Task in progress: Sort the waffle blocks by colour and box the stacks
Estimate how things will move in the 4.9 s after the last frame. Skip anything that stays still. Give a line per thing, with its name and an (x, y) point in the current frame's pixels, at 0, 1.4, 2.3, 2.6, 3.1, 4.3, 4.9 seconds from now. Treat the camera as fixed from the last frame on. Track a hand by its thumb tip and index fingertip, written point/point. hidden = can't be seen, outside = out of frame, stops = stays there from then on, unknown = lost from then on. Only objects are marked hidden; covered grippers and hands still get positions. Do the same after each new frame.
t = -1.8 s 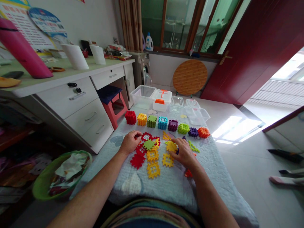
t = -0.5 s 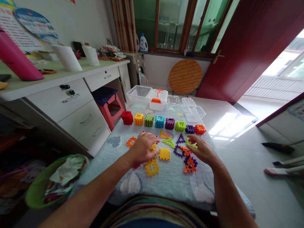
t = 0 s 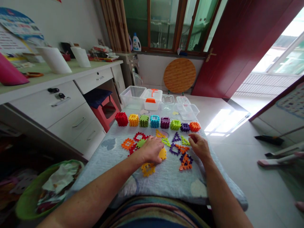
solid yellow square waffle block: (162, 153) (135, 115) stops
yellow square frame waffle block: (163, 157) (135, 118) hidden hidden hidden hidden hidden
orange triangle waffle block: (183, 149) (183, 149) (183, 149) (183, 149) (190, 144) (186, 146) (186, 146)
left hand: (163, 161)/(162, 153) (132, 119)/(136, 115) (138, 127)/(140, 121) (138, 142)/(137, 138) (136, 141)/(135, 138) stops
right hand: (189, 139)/(188, 137) (189, 140)/(188, 138) (187, 143)/(187, 143) (181, 150)/(180, 147) (185, 142)/(186, 141) (179, 154)/(173, 147) (183, 145)/(180, 139)

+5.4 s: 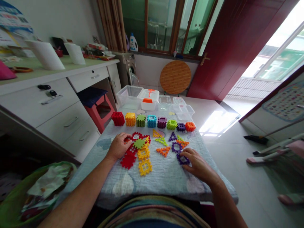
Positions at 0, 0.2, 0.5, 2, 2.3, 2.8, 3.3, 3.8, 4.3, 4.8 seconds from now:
purple round-hole waffle block: (177, 148) (177, 148) (177, 148) (175, 149) (175, 148) (184, 124) (181, 125) (181, 124) hidden hidden
purple square frame waffle block: (183, 158) (178, 158) (177, 159) (176, 147) (176, 146) (184, 123) (182, 124) stops
right hand: (184, 165)/(179, 158) (181, 159)/(177, 159) (179, 159)/(177, 152) (177, 153)/(174, 144) (176, 153)/(175, 146) (184, 130)/(182, 123) (183, 129)/(179, 122) (183, 129)/(179, 122) (166, 148)/(162, 140) (162, 151)/(157, 147)

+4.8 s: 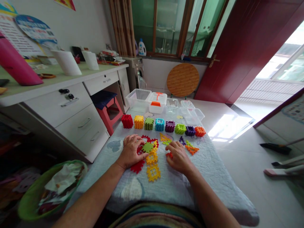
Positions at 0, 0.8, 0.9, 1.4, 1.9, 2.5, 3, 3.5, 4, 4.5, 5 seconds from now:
solid green square waffle block: (148, 147) (147, 147) (148, 148) (150, 120) stops
yellow triangle waffle block: (154, 145) (154, 145) (154, 145) (154, 145) (154, 145) (154, 145) (157, 146) (168, 152) stops
left hand: (148, 154)/(145, 145) (150, 153)/(148, 142) (149, 153)/(148, 143) (148, 125)/(153, 118) (146, 124)/(151, 120) (152, 131)/(155, 130) (159, 150)/(157, 144) (154, 141)/(157, 137) (143, 143)/(146, 140) (144, 134)/(146, 134) (155, 149)/(156, 141)
right hand: (171, 157)/(166, 152) (173, 150)/(169, 150) (174, 150)/(170, 149) (175, 148)/(172, 147) (176, 148)/(172, 148) (176, 148)/(172, 148) (176, 148)/(173, 147) (180, 146)/(176, 140) (177, 148)/(173, 145) stops

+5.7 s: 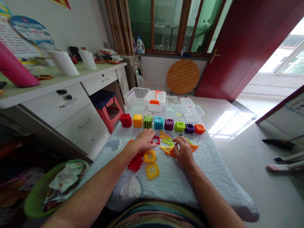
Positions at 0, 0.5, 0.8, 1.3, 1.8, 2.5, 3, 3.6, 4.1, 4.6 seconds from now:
red square frame waffle block: (155, 141) (154, 139) (139, 132) (143, 135) (143, 134) (123, 113) stops
red round-hole waffle block: hidden hidden (143, 137) (144, 138) (144, 137) (124, 115) (125, 116) hidden hidden hidden
orange square waffle block: (129, 142) (129, 142) (129, 142) (129, 142) (129, 142) (129, 142) (129, 142) (129, 142) (132, 138) (153, 143)
left hand: (156, 145)/(156, 137) (154, 145)/(154, 136) (142, 137)/(141, 130) (144, 141)/(142, 134) (143, 140)/(143, 133) (122, 119)/(125, 114) (122, 118)/(127, 114) (127, 142)/(134, 135) (131, 140)/(138, 138) (152, 142)/(157, 136)

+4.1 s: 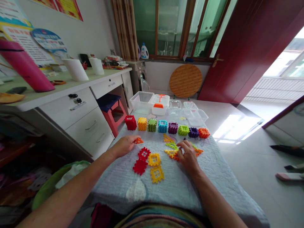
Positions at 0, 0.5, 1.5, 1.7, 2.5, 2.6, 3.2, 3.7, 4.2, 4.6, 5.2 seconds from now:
orange square waffle block: (138, 141) (158, 146) (165, 142) (191, 132) (204, 130) stops
solid red square waffle block: (140, 167) (140, 167) (140, 167) (140, 167) (140, 167) (140, 167) (140, 167) (140, 167) (140, 167) (139, 168) (135, 146)
left hand: (136, 143)/(142, 141) (156, 146)/(162, 139) (141, 144)/(143, 144) (141, 145)/(143, 144) (141, 145)/(143, 145) (141, 145)/(143, 145) (141, 146)/(143, 145) (142, 150)/(145, 148) (143, 152)/(145, 149) (144, 170)/(144, 154) (138, 151)/(141, 144)
right hand: (180, 149)/(176, 147) (181, 149)/(176, 147) (166, 146)/(162, 135) (191, 136)/(187, 125) (205, 136)/(201, 131) (205, 136)/(200, 131) (203, 137)/(200, 130) (188, 145)/(184, 135) (169, 158)/(165, 154) stops

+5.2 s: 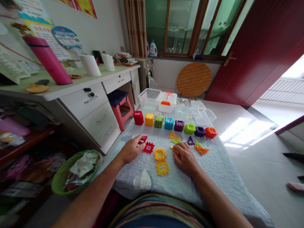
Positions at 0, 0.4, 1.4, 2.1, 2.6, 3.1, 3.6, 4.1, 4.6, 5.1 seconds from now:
solid red square waffle block: (142, 140) (158, 137) (157, 139) (157, 139) (158, 140) (158, 140) (154, 134) (150, 114) (151, 115) (152, 117)
red four-pane window waffle block: (149, 148) (149, 148) (146, 144) (144, 146) (157, 136) (158, 137) (154, 131) (149, 111) (150, 113) (152, 115)
left hand: (145, 144)/(148, 138) (158, 135)/(162, 136) (145, 143)/(149, 144) (143, 151)/(148, 144) (156, 142)/(160, 136) (157, 144)/(160, 138) (153, 137)/(157, 132) (147, 117)/(151, 113) (147, 118)/(151, 114) (152, 120)/(158, 111)

